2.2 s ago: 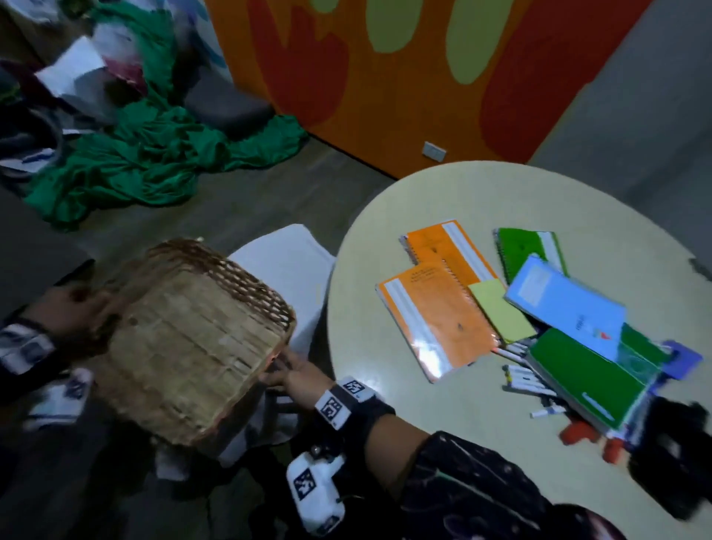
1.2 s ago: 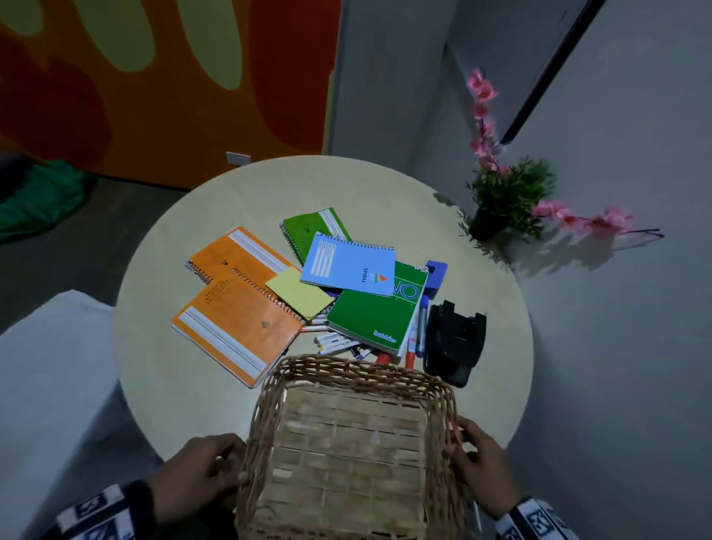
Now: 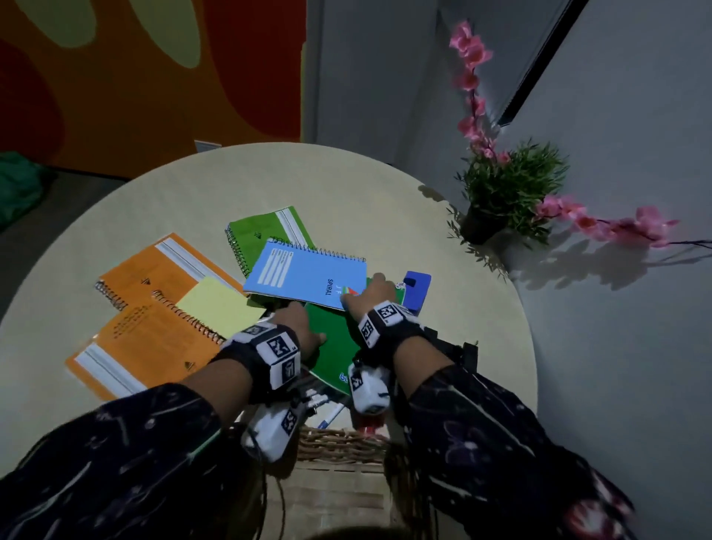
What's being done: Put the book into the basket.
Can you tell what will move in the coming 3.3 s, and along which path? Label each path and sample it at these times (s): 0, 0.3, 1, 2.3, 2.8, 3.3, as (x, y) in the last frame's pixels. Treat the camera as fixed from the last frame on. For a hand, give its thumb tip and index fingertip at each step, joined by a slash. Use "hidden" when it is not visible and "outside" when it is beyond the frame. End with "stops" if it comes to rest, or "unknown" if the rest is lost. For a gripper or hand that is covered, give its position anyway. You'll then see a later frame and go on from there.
dark green steno notebook: (343, 340) (349, 350) (303, 521) outside stops
blue spiral notebook: (306, 275) (302, 262) (400, 215) (332, 449) stops
orange spiral notebook: (145, 347) (145, 347) (145, 347) (184, 382) (171, 387) (182, 399)
light green spiral notebook: (267, 234) (267, 234) (267, 234) (267, 234) (278, 254) (392, 220)
left hand: (328, 335)/(308, 331) (322, 325)/(310, 309) outside/(276, 471) (168, 331)/(194, 308) (165, 347)/(161, 324) (348, 389)/(336, 372)
right hand: (345, 293)/(376, 279) (338, 276)/(351, 271) (490, 224)/(493, 173) (280, 263)/(315, 263) (289, 288)/(306, 277) (417, 260)/(431, 235)

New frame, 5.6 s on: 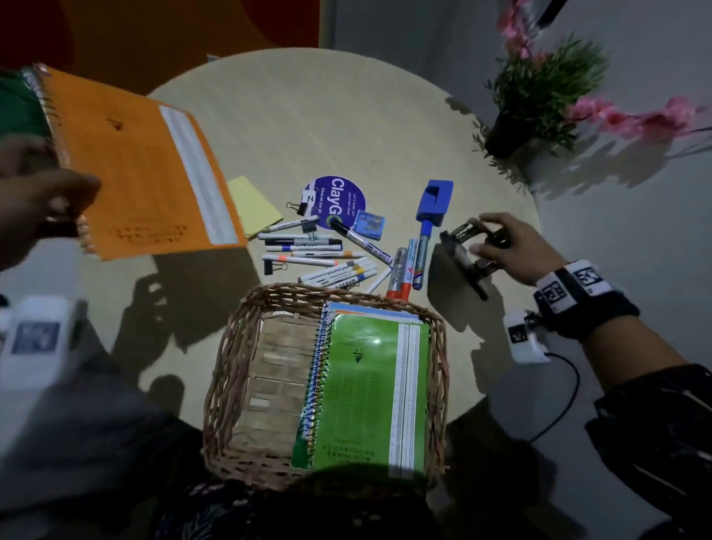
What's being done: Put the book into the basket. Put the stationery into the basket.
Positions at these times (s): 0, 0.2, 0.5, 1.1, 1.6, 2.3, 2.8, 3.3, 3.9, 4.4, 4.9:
orange spiral notebook: hidden (313, 298) (377, 400) (368, 392) stops
large black hole punch: (473, 256) (503, 236) (428, 197) (259, 330) (251, 327) stops
small blue hole punch: (435, 202) (435, 202) (435, 202) (435, 202) (435, 202) (409, 192) (274, 400) (244, 389) stops
small light blue box: (369, 225) (369, 225) (369, 225) (369, 225) (369, 225) (316, 175) (198, 383) (263, 434) hidden hidden (274, 411)
yellow sticky note pad: (254, 207) (254, 207) (254, 207) (254, 207) (254, 207) (254, 207) (254, 207) (254, 207) (257, 215) (244, 223) (246, 365)
black-capped marker: (360, 241) (360, 241) (360, 241) (360, 241) (360, 241) (360, 241) (360, 241) (360, 241) (328, 229) (395, 187) (423, 223)
blue-capped marker: (422, 256) (422, 256) (422, 256) (422, 256) (422, 256) (422, 256) (422, 256) (422, 256) hidden hidden (419, 232)
right hand: (470, 248)/(477, 220) (512, 208)/(506, 189) (476, 170)/(448, 142) (268, 315)/(284, 291) (443, 191)/(477, 180) (427, 210)/(435, 191) (308, 403)/(289, 397) (321, 346)/(308, 339) (346, 239)/(350, 230) (391, 210)/(396, 211) (419, 243)/(432, 241)

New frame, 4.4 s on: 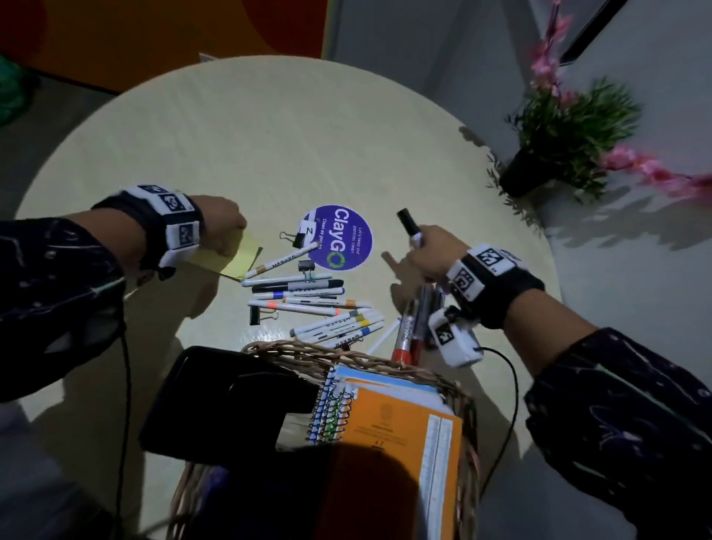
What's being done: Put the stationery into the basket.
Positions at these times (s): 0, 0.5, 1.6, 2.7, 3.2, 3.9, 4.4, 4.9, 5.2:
yellow sticky note pad: (228, 254) (222, 502) (240, 539) stops
black-capped marker: (414, 232) (438, 269) (457, 475) stops
blue-capped marker: hidden (433, 278) (437, 439) stops
pair of red-capped markers: (413, 325) (413, 325) (413, 325) (391, 328) (466, 270) (405, 451) (414, 439) stops
bunch of assorted pens: (300, 295) (300, 295) (300, 295) (302, 277) (296, 203) (369, 442) (374, 452) stops
thin white marker with orange band: (280, 262) (280, 262) (280, 262) (280, 262) (280, 262) (280, 262) (280, 262) (355, 259) (357, 266)
left hand: (221, 239)/(230, 223) (241, 473)/(226, 441) (255, 245)/(245, 231) (278, 281)/(278, 267) (273, 258)/(245, 255) (383, 508)/(364, 435) (303, 268)/(306, 256) (350, 287)/(356, 270) (330, 302)/(342, 277)
right hand: (404, 254)/(411, 256) (430, 290)/(446, 289) (468, 348)/(436, 310) (396, 349)/(380, 326) (467, 312)/(458, 281) (427, 473)/(416, 432) (413, 344)/(397, 335) (349, 334)/(335, 328) (348, 328)/(336, 319)

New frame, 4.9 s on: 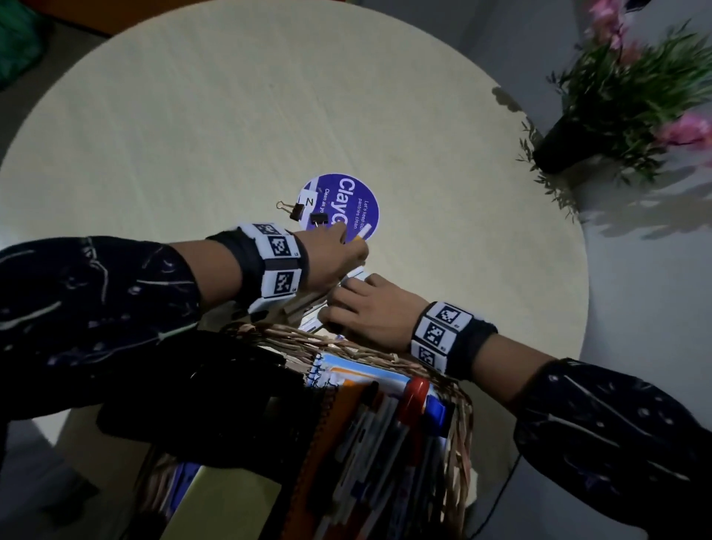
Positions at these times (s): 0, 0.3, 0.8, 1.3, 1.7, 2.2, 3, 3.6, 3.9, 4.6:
bunch of thin white markers: (323, 317) (323, 319) (345, 322) (480, 368) (397, 468) (373, 479) stops
thin white marker with orange band: (358, 236) (360, 243) (365, 252) (383, 190) (354, 459) (333, 428) stops
thin white marker with ochre band: (332, 301) (332, 301) (332, 301) (332, 301) (332, 301) (332, 301) (334, 286) (332, 295) (336, 256) (323, 204)
left hand: (350, 267)/(358, 249) (327, 282)/(342, 255) (338, 273)/(349, 253) (329, 233)/(367, 201) (329, 475)/(367, 459) (225, 249)/(259, 220) (256, 265)/(254, 267) (316, 274)/(317, 244) (314, 265)/(316, 251) (299, 200)/(286, 201)
right hand: (343, 318)/(330, 311) (343, 311)/(331, 300) (369, 316)/(363, 305) (477, 397)/(458, 379) (396, 510)/(401, 451) (425, 333)/(393, 309) (328, 314)/(323, 309) (346, 292)/(343, 283) (347, 266)/(351, 266) (312, 221)/(340, 208)

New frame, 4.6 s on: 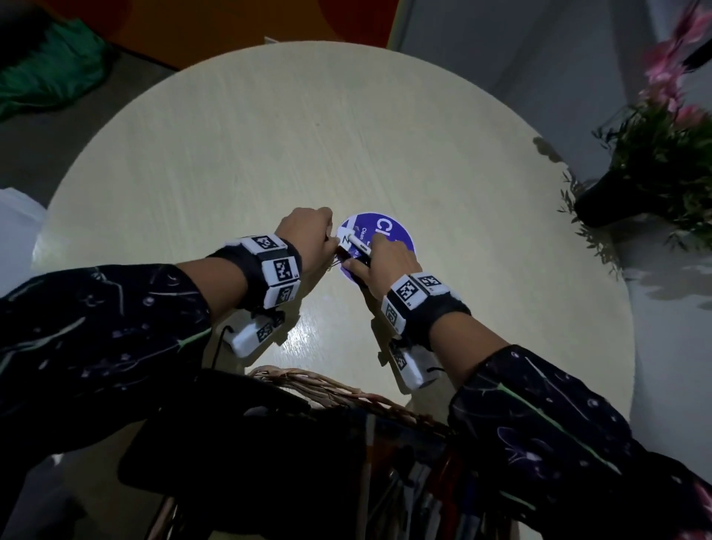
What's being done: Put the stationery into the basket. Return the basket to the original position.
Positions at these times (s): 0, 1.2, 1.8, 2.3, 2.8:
wicker basket: (334, 490) (334, 490) (334, 490) (337, 520) (93, 438)
thin white marker with ochre band: (358, 243) outside hidden hidden hidden
left hand: (336, 237)/(323, 238) outside outside (152, 534)/(169, 504) outside
right hand: (346, 259)/(374, 246) outside outside outside (148, 536)/(182, 497)

